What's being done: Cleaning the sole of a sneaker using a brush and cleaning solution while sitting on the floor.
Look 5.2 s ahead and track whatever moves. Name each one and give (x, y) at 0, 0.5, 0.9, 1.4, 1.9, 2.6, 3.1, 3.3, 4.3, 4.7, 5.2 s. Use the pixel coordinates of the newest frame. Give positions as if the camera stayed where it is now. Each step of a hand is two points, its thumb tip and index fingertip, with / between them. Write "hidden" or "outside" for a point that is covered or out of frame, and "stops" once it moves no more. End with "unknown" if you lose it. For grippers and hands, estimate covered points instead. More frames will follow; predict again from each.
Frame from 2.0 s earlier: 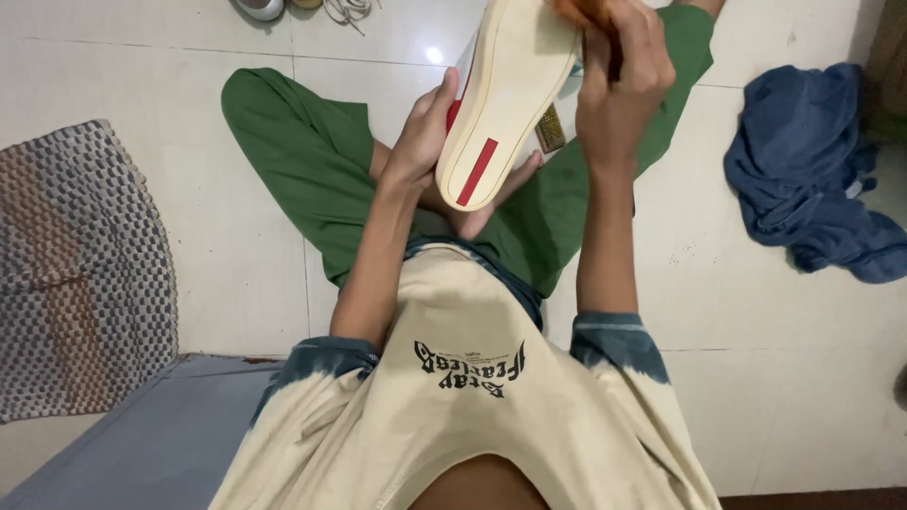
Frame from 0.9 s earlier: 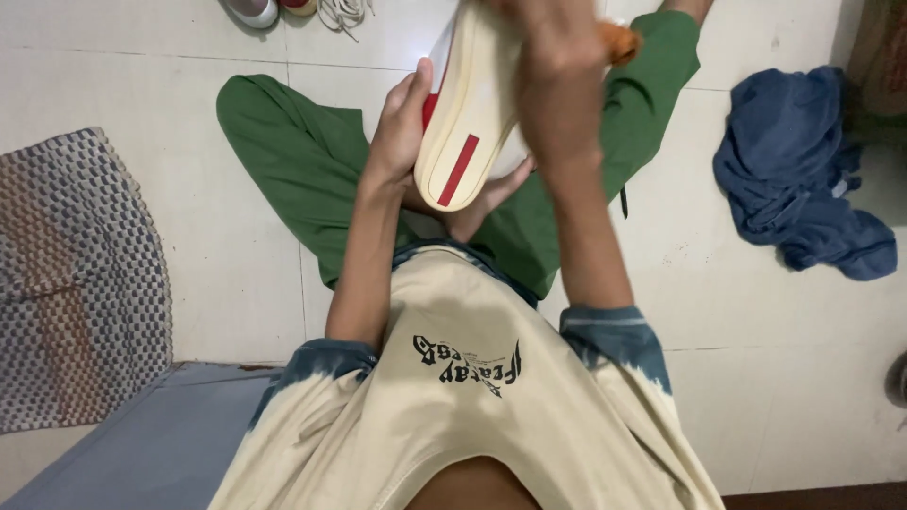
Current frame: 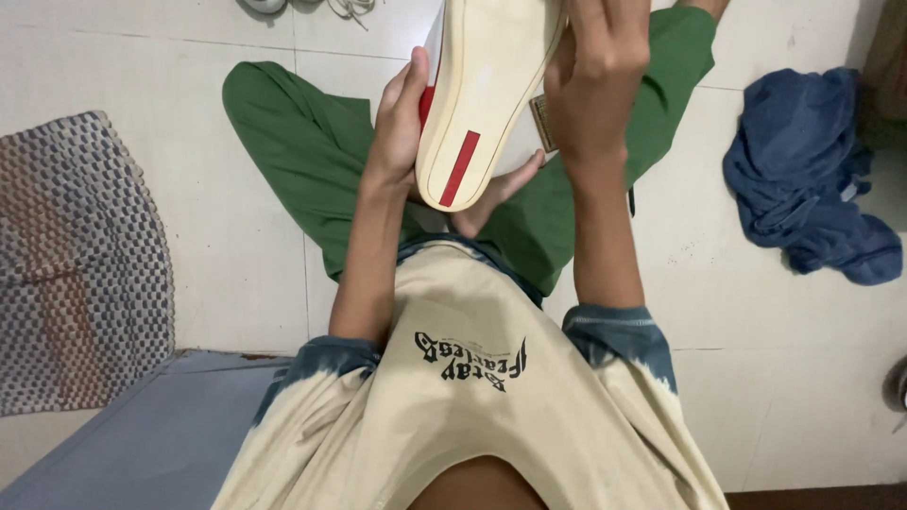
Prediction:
white sneaker with cream sole and red stripe: (483, 82) (438, 67) (441, 65) (452, 78) (448, 55) (463, 54) (466, 65) (474, 73) (444, 67) (458, 73) (417, 61)
orange cloth: (429, 192) (433, 183) (500, 118) (445, 22) (428, 183) (428, 97) (424, 194) (476, 133) (419, 210) (497, 110) (430, 206)
left hand: (421, 52)/(471, 53) (379, 43)/(430, 64) (382, 41)/(434, 63) (406, 35)/(442, 52) (385, 35)/(427, 51) (404, 53)/(412, 64) (402, 48)/(427, 64) (411, 54)/(438, 69) (384, 60)/(425, 70) (398, 66)/(437, 75) (362, 68)/(410, 77)
right hand: (594, 26)/outside (464, 196)/(443, 176) (552, 140)/(517, 105) (488, 61)/(465, 27) (476, 172)/(437, 165) (454, 110)/(439, 84) (460, 193)/(429, 184) (520, 151)/(490, 122) (447, 210)/(422, 197) (526, 137)/(512, 99) (463, 213)/(433, 197)

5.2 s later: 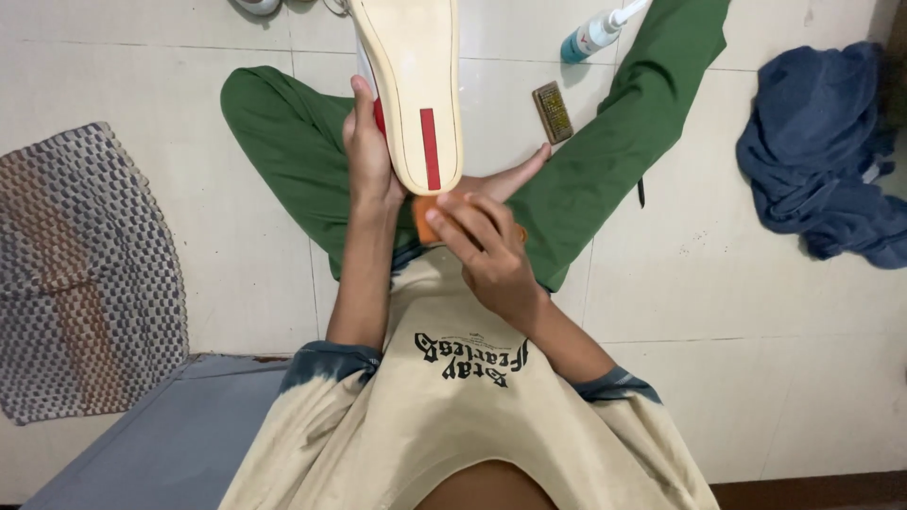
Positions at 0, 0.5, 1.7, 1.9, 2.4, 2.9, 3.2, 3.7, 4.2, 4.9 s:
white sneaker with cream sole and red stripe: (414, 71) (489, 106) (476, 91) (455, 83) (478, 102) (435, 83) (415, 66) (444, 94) (473, 114) (460, 83)
orange cloth: (431, 220) (570, 30) (432, 196) (426, 231) (578, 99) (464, 149) (448, 213) (634, 90) (559, 63) (479, 195)
left hand: (358, 81)/(407, 87) (424, 97)/(459, 105) (404, 88)/(418, 110) (387, 79)/(413, 98) (413, 89)/(454, 90) (390, 80)/(438, 87) (369, 76)/(422, 84) (375, 73)/(425, 75) (398, 64)/(447, 82) (400, 73)/(448, 80)
right hand: (465, 224)/(433, 211) (611, 74)/(591, 16) (451, 203)/(437, 181) (438, 238)/(429, 222) (604, 121)/(603, 69) (482, 165)/(482, 138) (471, 230)/(455, 205) (643, 93)/(669, 51) (586, 43)/(550, 15) (516, 211)/(489, 181)

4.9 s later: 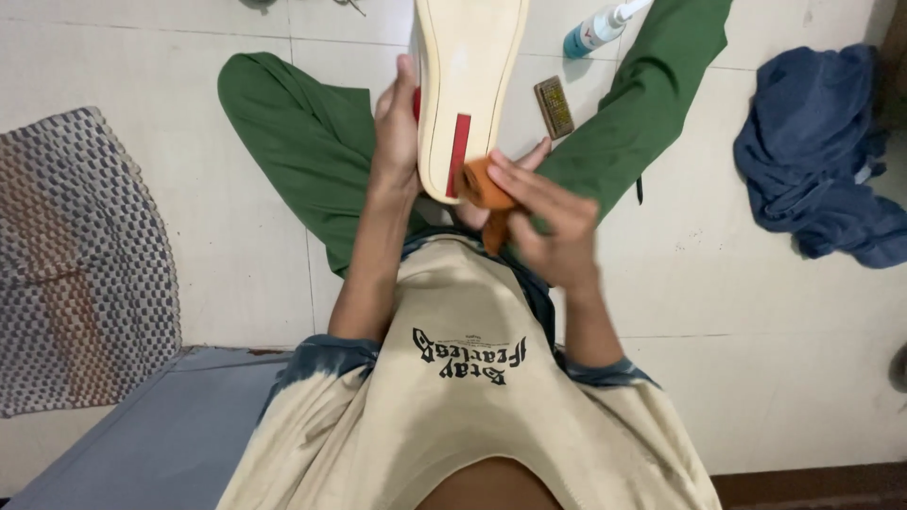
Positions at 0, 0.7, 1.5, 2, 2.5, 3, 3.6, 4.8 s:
white sneaker with cream sole and red stripe: (466, 74) (506, 104) (461, 73) (446, 79) (490, 129) (474, 83) (435, 92) (428, 96)
orange cloth: (485, 188) (572, 9) (455, 199) (533, 157) (592, 90) (465, 120) (559, 131) (474, 132)
left hand: (406, 62)/(453, 71) (462, 94)/(449, 87) (413, 78)/(415, 88) (377, 75)/(399, 75) (447, 115)/(426, 114) (425, 88)/(415, 95) (424, 94)/(452, 103) (455, 157)/(411, 125)
right hand: (521, 206)/(496, 174) (623, 17)/outside (475, 211)/(462, 188) (558, 175)/(550, 127) (611, 68)/(596, 42) (496, 162)/(477, 105) (566, 121)/(589, 106) (474, 124)/(478, 121)

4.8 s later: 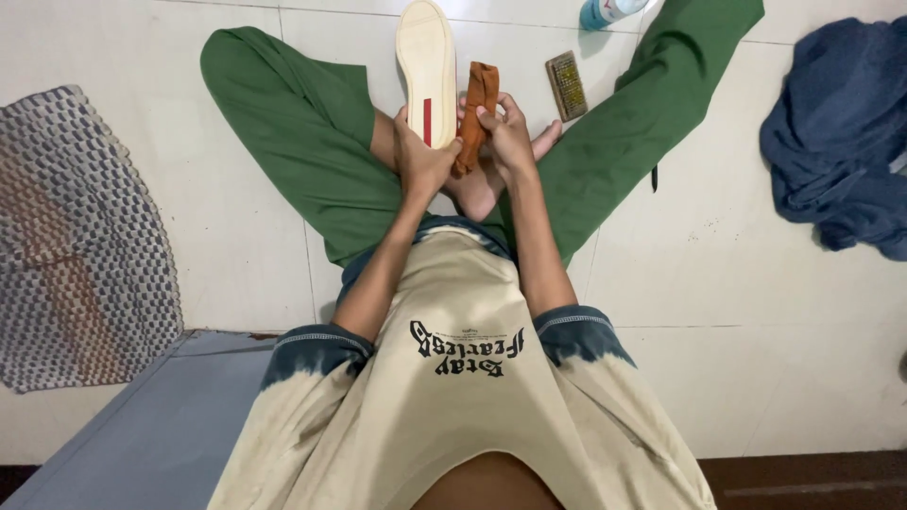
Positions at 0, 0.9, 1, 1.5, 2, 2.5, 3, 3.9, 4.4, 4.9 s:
white sneaker with cream sole and red stripe: (428, 74) (427, 55) (428, 56) (428, 60) (434, 59) (437, 63) (446, 74) (459, 78) stops
spray bottle with blue label: (612, 7) (612, 7) (612, 7) (607, 3) (513, 50) (481, 110) (474, 129) (476, 134) (495, 135) (501, 130)
left hand: (456, 141)/(409, 106) (466, 126)/(410, 102) (470, 126)/(408, 95) (464, 133)/(410, 89) (477, 130)/(415, 84) (478, 106)/(408, 76) (479, 133)/(418, 90) (476, 140)/(429, 94) (486, 143)/(429, 95) (484, 143)/(429, 94)
right hand: (477, 105)/(482, 101) outside (571, 3)/outside outside (513, 19)/outside (481, 93)/(480, 38) (456, 110)/(463, 58) (460, 111)/(464, 75) (475, 110)/(482, 71) (478, 106)/(485, 69)

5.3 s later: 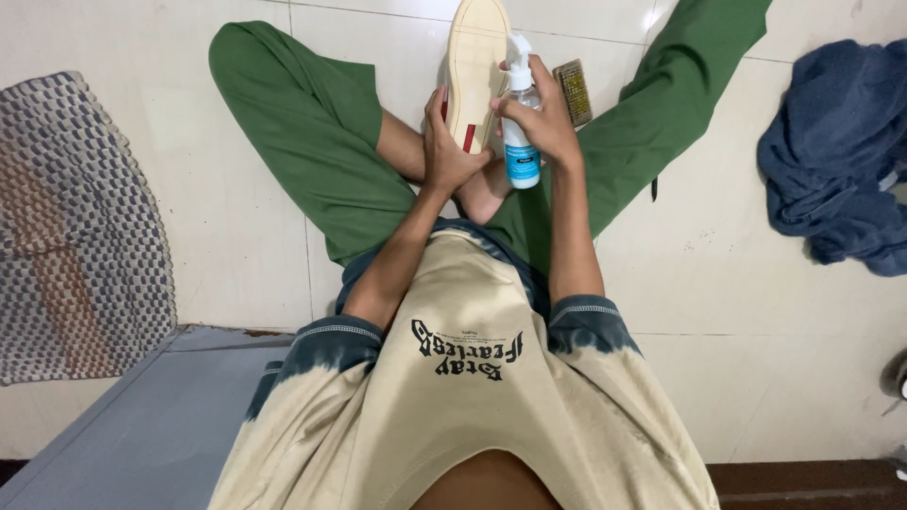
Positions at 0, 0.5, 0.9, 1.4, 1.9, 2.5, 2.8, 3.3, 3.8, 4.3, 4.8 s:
white sneaker with cream sole and red stripe: (476, 71) (476, 67) (474, 63) (454, 44) (481, 53) (451, 71) (477, 57) (486, 67) (493, 59) (511, 98) (480, 121)
spray bottle with blue label: (522, 125) (603, 48) (640, 32) stops
small wooden scrub brush: (572, 92) (572, 92) (572, 92) (580, 84) (580, 77) (552, 85) (526, 81) (535, 42) outside (573, 12) (515, 77)
left hand: (493, 141)/(442, 87) (486, 142)/(438, 85) (486, 141)/(438, 82) (466, 114)/(424, 55) (478, 129)/(447, 65) (398, 88)/(415, 33) (474, 116)/(439, 66) (482, 96)/(462, 81) (492, 133)/(461, 72) (529, 166)/(486, 106) (494, 179)/(459, 141)
right hand: (492, 104)/(500, 71) (591, 23)/(630, 2) (640, 14)/(681, 3) (541, 124)/(593, 89) (543, 92)/(603, 81) (540, 84)/(561, 60) (530, 62)/(546, 53) (530, 28)/(552, 19) outside (536, 22)/outside (500, 77)/(515, 61)

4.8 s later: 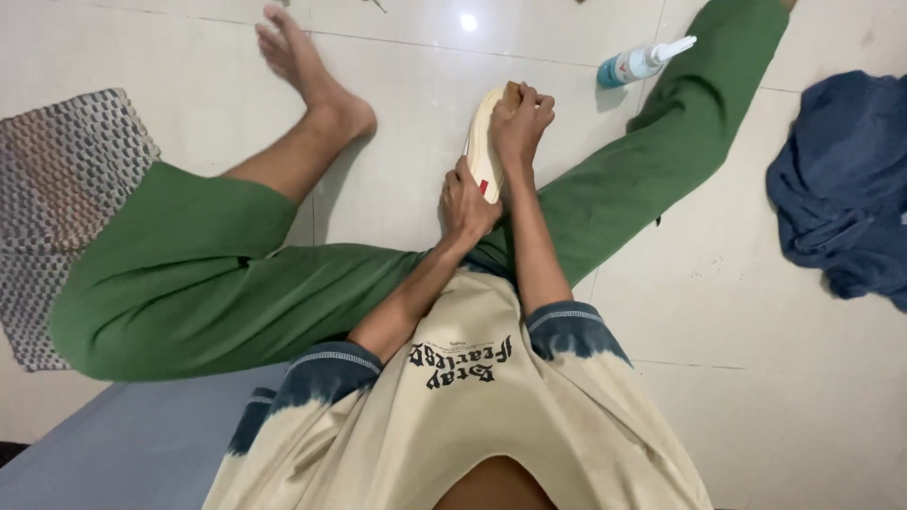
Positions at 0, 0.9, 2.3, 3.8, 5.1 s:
small wooden scrub brush: (510, 99) (492, 115) (502, 114) (493, 102) (495, 111)
right hand: (506, 102)/(521, 88) (497, 123)/(509, 98) (506, 119)/(514, 101) (499, 99)/(509, 84) (499, 111)/(510, 92)

